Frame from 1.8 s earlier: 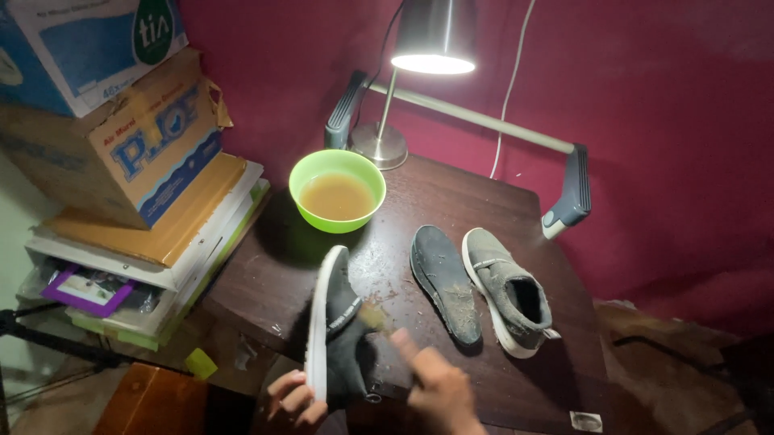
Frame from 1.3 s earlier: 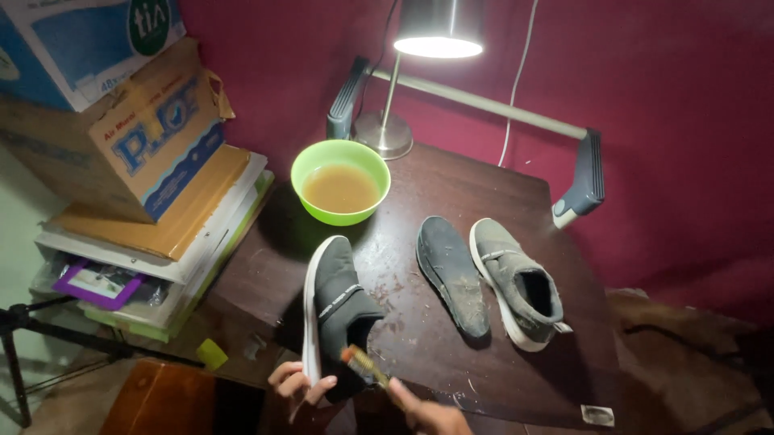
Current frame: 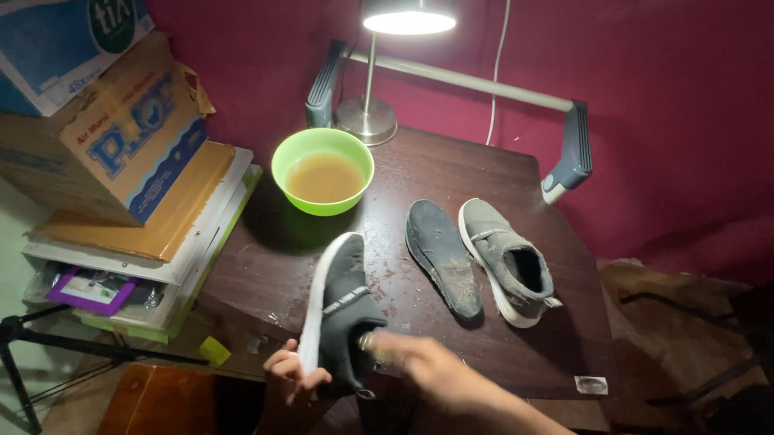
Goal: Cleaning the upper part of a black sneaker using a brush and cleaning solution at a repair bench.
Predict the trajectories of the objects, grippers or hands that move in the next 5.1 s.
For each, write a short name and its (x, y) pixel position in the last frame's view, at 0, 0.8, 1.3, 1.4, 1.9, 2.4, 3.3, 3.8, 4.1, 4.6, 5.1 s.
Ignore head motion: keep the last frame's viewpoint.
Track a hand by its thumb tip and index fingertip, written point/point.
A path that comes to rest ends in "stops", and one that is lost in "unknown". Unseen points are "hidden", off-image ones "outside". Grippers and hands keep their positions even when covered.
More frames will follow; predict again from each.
black sneaker with white sole: (340, 314) (338, 311) (338, 313) (337, 309) (337, 310) (334, 295) (337, 285) (340, 288) (340, 289) stops
yellow toothbrush with orange tip: (375, 344) (366, 387) (411, 323) (403, 308) (398, 333) (408, 302) (407, 303) (399, 301) (410, 302) (382, 316) (374, 358)
left hand: (325, 374)/(328, 374) (332, 370)/(316, 370) (333, 370)/(320, 368) (328, 370)/(318, 364) (333, 372)/(318, 366) (335, 354)/(319, 349) (337, 350)/(330, 314) (339, 351)/(329, 313) (337, 340)/(329, 313) (343, 350)/(332, 317) (336, 346)/(331, 321)
right hand: (396, 354)/(366, 342) (432, 408)/(365, 387) (430, 329)/(396, 319) (426, 315)/(398, 301) (409, 334)/(388, 325) (439, 313)/(406, 295) (427, 313)/(409, 296) (432, 314)/(403, 295) (434, 315)/(406, 292) (417, 354)/(391, 315) (430, 380)/(373, 355)

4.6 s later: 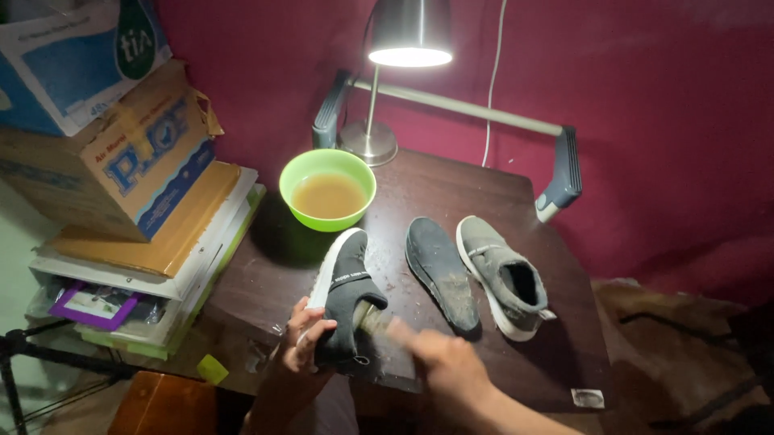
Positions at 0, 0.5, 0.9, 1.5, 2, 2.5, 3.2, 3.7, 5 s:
yellow toothbrush with orange tip: (380, 325) (373, 366) (398, 300) (387, 330) (379, 319) (392, 314) (378, 319) (373, 320) (379, 344)
left hand: (342, 359)/(332, 326) (335, 354)/(330, 329) (334, 360)/(330, 323) (335, 359)/(332, 338) (342, 359)/(327, 324) (343, 356)/(339, 333) (331, 355)/(304, 320) (319, 352)/(302, 317) (356, 353)/(338, 326)
right hand: (414, 362)/(388, 324) (426, 386)/(371, 364) (424, 304)/(410, 295) (410, 340)/(400, 347) (402, 322)/(399, 320) (418, 340)/(398, 321) (406, 340)/(394, 321) (395, 341)/(380, 317) (430, 378)/(397, 350)

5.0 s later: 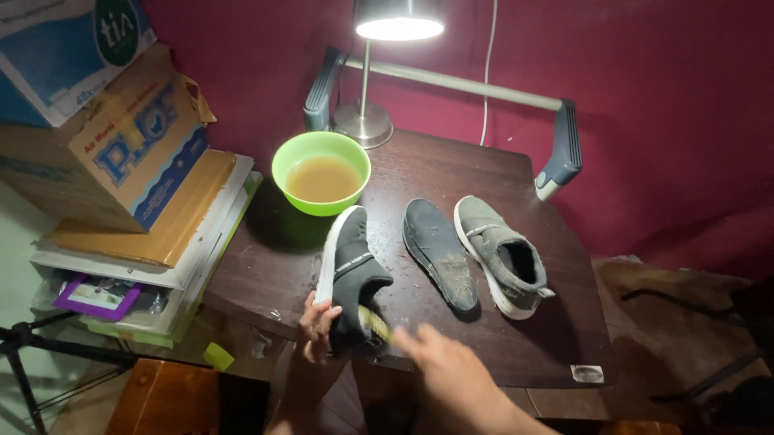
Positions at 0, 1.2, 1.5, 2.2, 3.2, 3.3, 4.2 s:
black sneaker with white sole: (350, 278) (348, 282) (349, 278) (329, 295) (338, 317) (353, 315) (371, 316)
yellow toothbrush with orange tip: (379, 326) (371, 334) (386, 332) (451, 299) (425, 269) (419, 273) (409, 308)
left hand: (356, 336)/(337, 310) (353, 339)/(320, 306) (356, 343)/(326, 311) (324, 331)/(297, 333) (319, 383)/(308, 351) (361, 381)/(341, 350) (356, 286)/(357, 283)
right hand: (430, 358)/(397, 332) (423, 368)/(399, 342) (443, 374)/(412, 340) (474, 345)/(467, 319) (454, 329)/(442, 285) (456, 329)/(439, 293) (426, 349)/(406, 303)

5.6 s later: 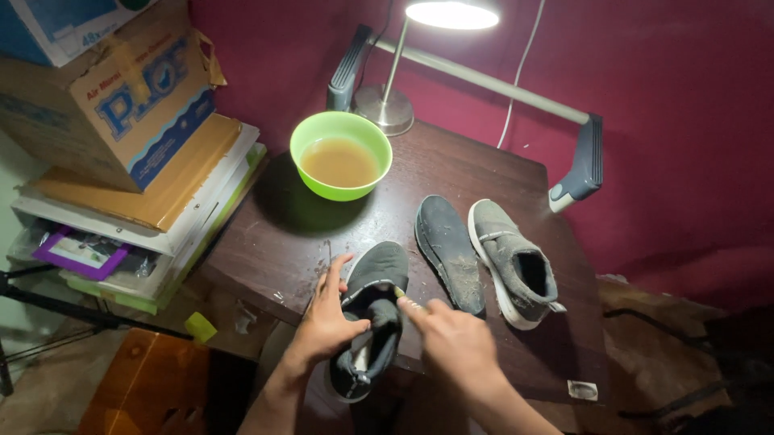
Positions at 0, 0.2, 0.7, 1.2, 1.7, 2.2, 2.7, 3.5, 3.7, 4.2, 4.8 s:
yellow toothbrush with orange tip: (400, 296) (395, 299) (390, 285) (405, 313) (395, 298) (401, 293) (411, 296) (414, 299) (386, 307) stops
left hand: (366, 326)/(354, 257) (364, 326)/(352, 258) (374, 324)/(352, 257) (384, 321)/(352, 258) (369, 326)/(349, 258) (376, 324)/(354, 259) (379, 324)/(366, 270) (378, 320)/(385, 310) (380, 321)/(385, 316) (380, 319)/(355, 277) (387, 309)/(349, 263)
right hand: (430, 326)/(402, 302) (429, 333)/(399, 309) (426, 326)/(397, 297) (450, 370)/(418, 328) (422, 329)/(394, 305) (438, 320)/(401, 298) (444, 325)/(412, 303) (445, 337)/(419, 311) (403, 368)/(390, 315) (440, 355)/(397, 318) (435, 341)/(389, 313)

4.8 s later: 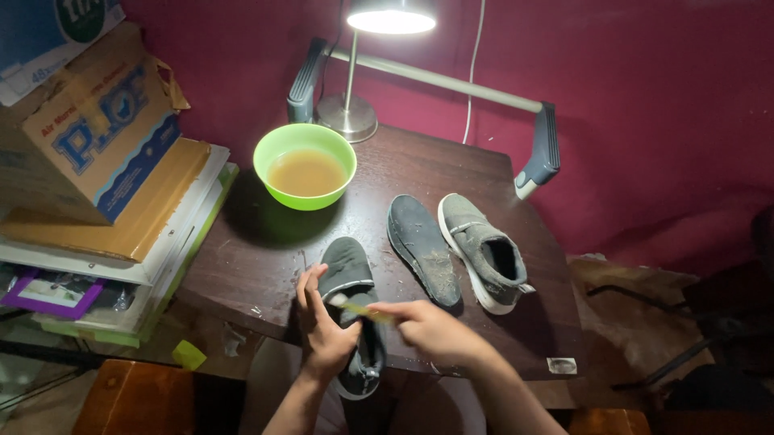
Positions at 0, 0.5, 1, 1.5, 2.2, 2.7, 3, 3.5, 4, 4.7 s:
black sneaker with white sole: (351, 314) (352, 311) (337, 306) (343, 309) (350, 305) (349, 311) (332, 308) (316, 305) (316, 306) (329, 304)
yellow toothbrush with orange tip: (360, 309) (419, 311) (418, 262) (388, 287) (386, 280) (390, 320) (416, 305) (334, 386) (358, 338) (346, 366)
left hand: (365, 309)/(323, 267) (361, 305)/(360, 291) (319, 286)/(313, 275) (326, 295)/(319, 281) (331, 329)/(353, 309) (330, 295)/(329, 284) (302, 300)/(310, 281) (291, 340)/(288, 329) (307, 342)/(278, 362) (296, 328)/(278, 361)
right hand: (412, 334)/(366, 312) (441, 353)/(430, 319) (454, 325)/(434, 282) (433, 355)/(411, 305) (436, 340)/(409, 294) (440, 379)/(408, 334) (441, 351)/(432, 319) (388, 409)/(360, 382) (389, 370)/(373, 366) (402, 368)/(381, 348)

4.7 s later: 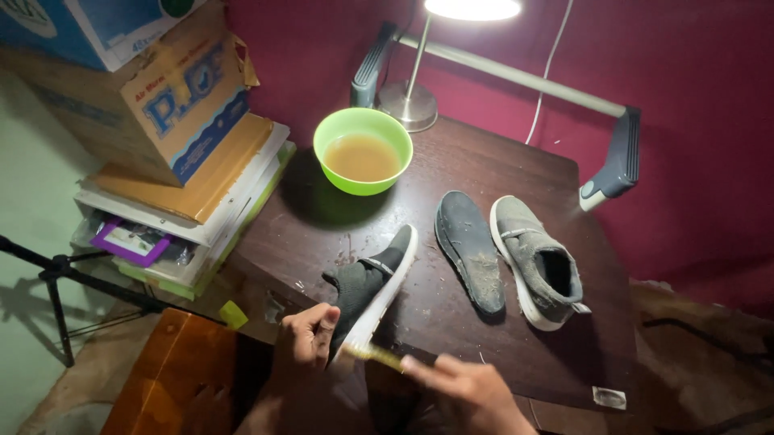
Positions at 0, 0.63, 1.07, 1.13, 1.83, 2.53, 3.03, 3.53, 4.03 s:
black sneaker with white sole: (369, 292) (373, 295) (366, 294) (365, 294) (353, 296) (357, 296) (365, 294) (368, 295) (380, 286)
yellow toothbrush with orange tip: (379, 356) (458, 278) (399, 347) (405, 321) (447, 282) (410, 294) (395, 319) (455, 269) (406, 304)
left hand: (335, 311)/(315, 340) (341, 315)/(321, 346) (336, 314)/(314, 347) (334, 313)/(315, 347) (316, 305)/(294, 338) (322, 302)/(303, 335) (337, 311)/(312, 343) (339, 316)/(315, 345) (343, 293)/(318, 321)
right hand: (435, 368)/(416, 345) (486, 358)/(477, 303) (435, 362)/(433, 340) (444, 361)/(430, 335) (469, 327)/(462, 304) (453, 324)/(435, 305) (438, 346)/(421, 322) (504, 329)/(478, 285) (443, 344)/(432, 318)

